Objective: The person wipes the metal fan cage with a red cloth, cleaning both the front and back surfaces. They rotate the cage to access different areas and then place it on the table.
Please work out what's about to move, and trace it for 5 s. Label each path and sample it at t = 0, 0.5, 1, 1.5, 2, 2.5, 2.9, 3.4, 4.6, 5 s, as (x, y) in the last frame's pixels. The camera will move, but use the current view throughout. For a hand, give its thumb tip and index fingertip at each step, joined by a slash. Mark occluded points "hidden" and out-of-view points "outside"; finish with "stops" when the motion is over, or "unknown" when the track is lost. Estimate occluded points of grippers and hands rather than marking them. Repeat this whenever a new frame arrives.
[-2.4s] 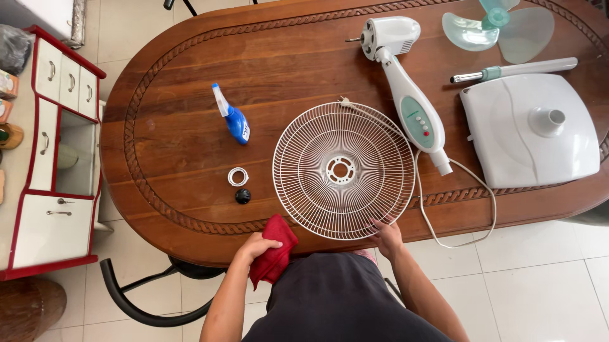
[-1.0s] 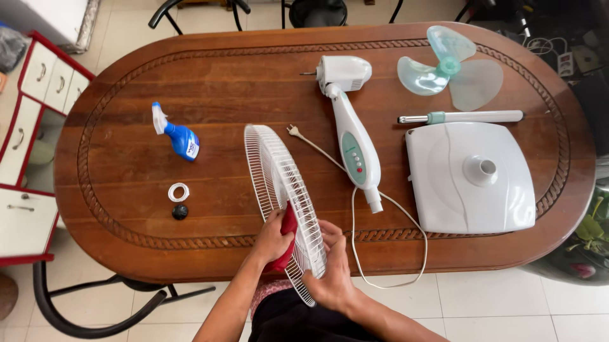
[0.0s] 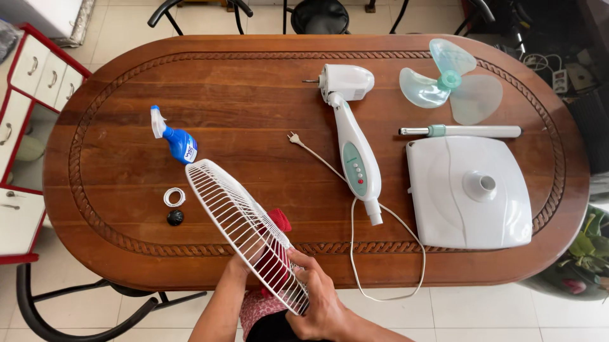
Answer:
white wire fan cage: (249, 234) (271, 224) (271, 221) (262, 223) (251, 209) (232, 213) (193, 224) (192, 224) (254, 172) (250, 91)
red cloth: (276, 249) (280, 243) (271, 238) (272, 250) (272, 264) (230, 262) (191, 271) (179, 272) (198, 266) (204, 256)
left hand: (273, 228)/(282, 229) (287, 236)/(285, 219) (285, 239)/(270, 223) (280, 243)/(288, 237) (284, 254)/(285, 231) (226, 254)/(239, 236) (200, 267)/(207, 243) (190, 260)/(194, 248) (209, 252)/(211, 251) (212, 245)/(212, 246)
right hand: (293, 301)/(299, 272) (296, 296)/(304, 261) (294, 298)/(307, 265) (279, 298)/(286, 276) (277, 286)/(292, 249) (253, 293)/(272, 266) (216, 312)/(221, 280) (292, 276)/(294, 270) (321, 221)/(342, 204) (292, 125)/(313, 114)

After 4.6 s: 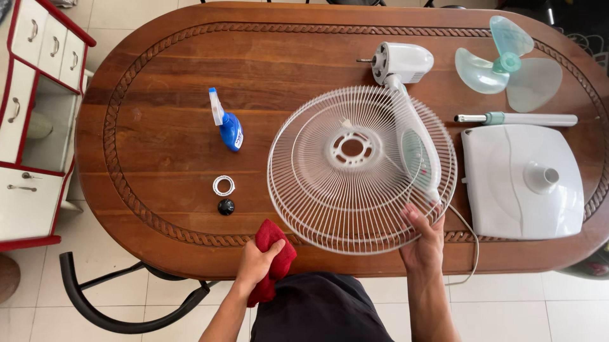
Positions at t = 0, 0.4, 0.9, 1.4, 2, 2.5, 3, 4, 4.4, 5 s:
white wire fan cage: (360, 167) (336, 75) (295, 59) (284, 66) (285, 57) stops
red cloth: (272, 256) (274, 246) (268, 239) (266, 241) (255, 241) (247, 224) (273, 226) (299, 260) (364, 253) (408, 236)
white plastic ring nut: (224, 185) (224, 185) (224, 185) (224, 185) (224, 185) (224, 185) (266, 191) (356, 261) (403, 246) (447, 258)
left hand: (282, 243)/(281, 241) (282, 234)/(279, 235) (276, 227)/(271, 229) (273, 229)/(269, 232) (262, 228)/(245, 216) (249, 203)/(229, 194) (277, 207)/(276, 200) (302, 247)/(301, 243) (368, 246)/(363, 233) (410, 235)/(399, 221)
right hand: (412, 215)/(428, 196) (368, 110)/(388, 97) (324, 95)/(340, 91) (310, 106)/(318, 109) (315, 101)/(327, 105) (341, 223)/(344, 212) (347, 238)/(351, 224) (348, 262)/(346, 255) (401, 239)/(385, 236) (438, 245)/(420, 247)

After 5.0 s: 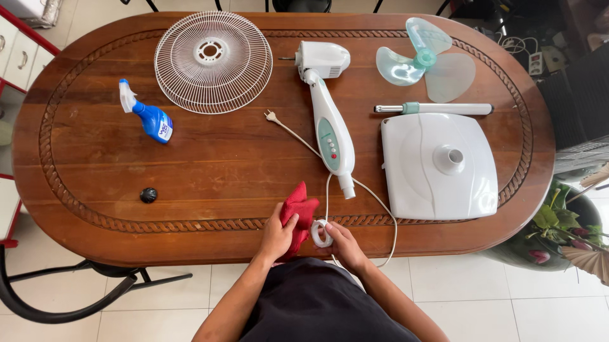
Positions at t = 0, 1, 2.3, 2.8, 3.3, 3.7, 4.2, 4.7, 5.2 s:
red cloth: (299, 217) (325, 213) (318, 214) (305, 206) (291, 214) (280, 223) (242, 225) (211, 213) (213, 208)
white plastic ring nut: (322, 233) (333, 230) (326, 226) (312, 217) (294, 224) (277, 240) (240, 237) (211, 214) (210, 210)
left hand: (298, 214)/(293, 204) (322, 229)/(321, 215) (319, 223)/(317, 212) (306, 217)/(301, 210) (289, 224)/(288, 209) (276, 234)/(277, 222) (240, 235)/(240, 221) (214, 221)/(216, 203) (214, 220)/(219, 207)
right hand: (329, 226)/(318, 230) (337, 222)/(333, 226) (331, 221)/(333, 224) (315, 218)/(319, 220) (296, 233)/(295, 234) (283, 247)/(283, 253) (252, 239)/(251, 241) (230, 221)/(231, 222) (229, 220)/(230, 222)

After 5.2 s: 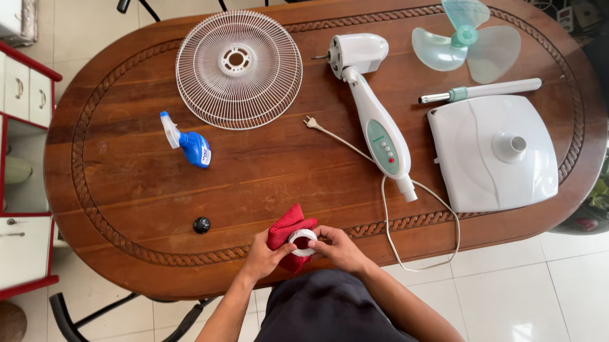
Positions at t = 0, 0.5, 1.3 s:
red cloth: (289, 234) (297, 234) (328, 238)
white plastic ring nut: (303, 242) (309, 246) (335, 253)
left hand: (297, 247)/(293, 231) (304, 245)/(298, 233) (328, 249)/(325, 238)
right hand: (310, 243)/(308, 244) (316, 250)/(315, 247) (340, 264)/(341, 257)

